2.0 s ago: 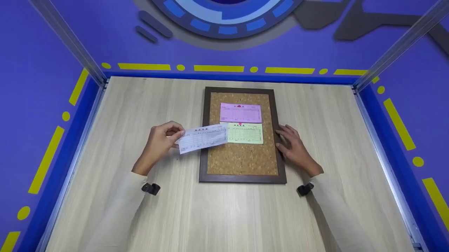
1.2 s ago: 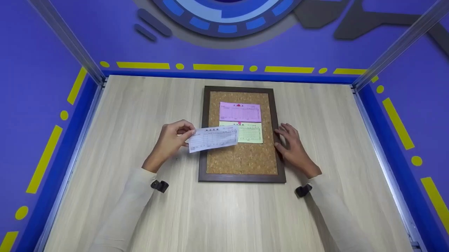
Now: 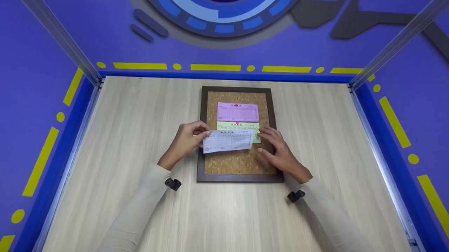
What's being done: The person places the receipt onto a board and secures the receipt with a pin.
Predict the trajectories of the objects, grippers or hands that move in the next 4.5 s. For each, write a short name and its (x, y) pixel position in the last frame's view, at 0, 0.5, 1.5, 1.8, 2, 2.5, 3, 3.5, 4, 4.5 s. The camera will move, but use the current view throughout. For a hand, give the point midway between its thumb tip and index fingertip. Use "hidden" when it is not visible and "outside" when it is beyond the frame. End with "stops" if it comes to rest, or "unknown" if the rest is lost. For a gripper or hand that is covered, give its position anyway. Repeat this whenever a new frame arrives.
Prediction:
white paper receipt: (228, 141) (235, 141) (240, 145) (241, 146) (242, 147) (242, 151) (240, 154) stops
left hand: (213, 135) (219, 136) (224, 138) (224, 139) (223, 140) (224, 143) stops
right hand: (260, 145) (258, 145) (264, 151) (265, 153) (265, 155) (265, 160) (264, 162) stops

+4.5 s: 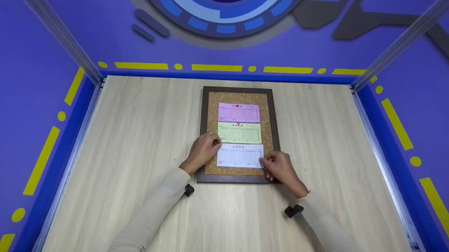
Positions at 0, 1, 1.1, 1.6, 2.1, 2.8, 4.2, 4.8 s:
right hand: (264, 164) (264, 164) (264, 164) (265, 163) (271, 158) (278, 156) (290, 157) (296, 159)

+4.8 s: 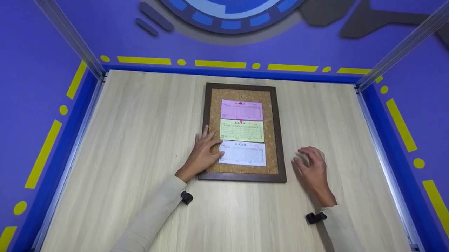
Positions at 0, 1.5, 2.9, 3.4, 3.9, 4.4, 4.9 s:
small push pin: hidden hidden hidden (305, 165) (300, 160) (294, 155) (283, 150)
right hand: (298, 158) (304, 167) (309, 173) (308, 169) (303, 163) (296, 159) (286, 153)

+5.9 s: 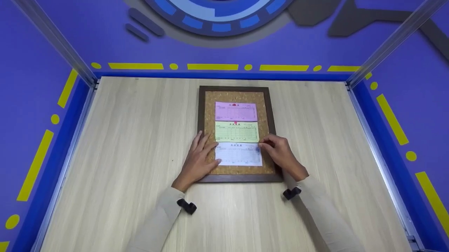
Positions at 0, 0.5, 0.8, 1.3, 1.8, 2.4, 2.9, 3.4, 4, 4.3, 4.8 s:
small push pin: (259, 143) (253, 142) (251, 142) (246, 142) (242, 142) (238, 144) stops
right hand: (262, 147) (256, 146) (253, 145) (249, 145) (246, 146) (241, 146) stops

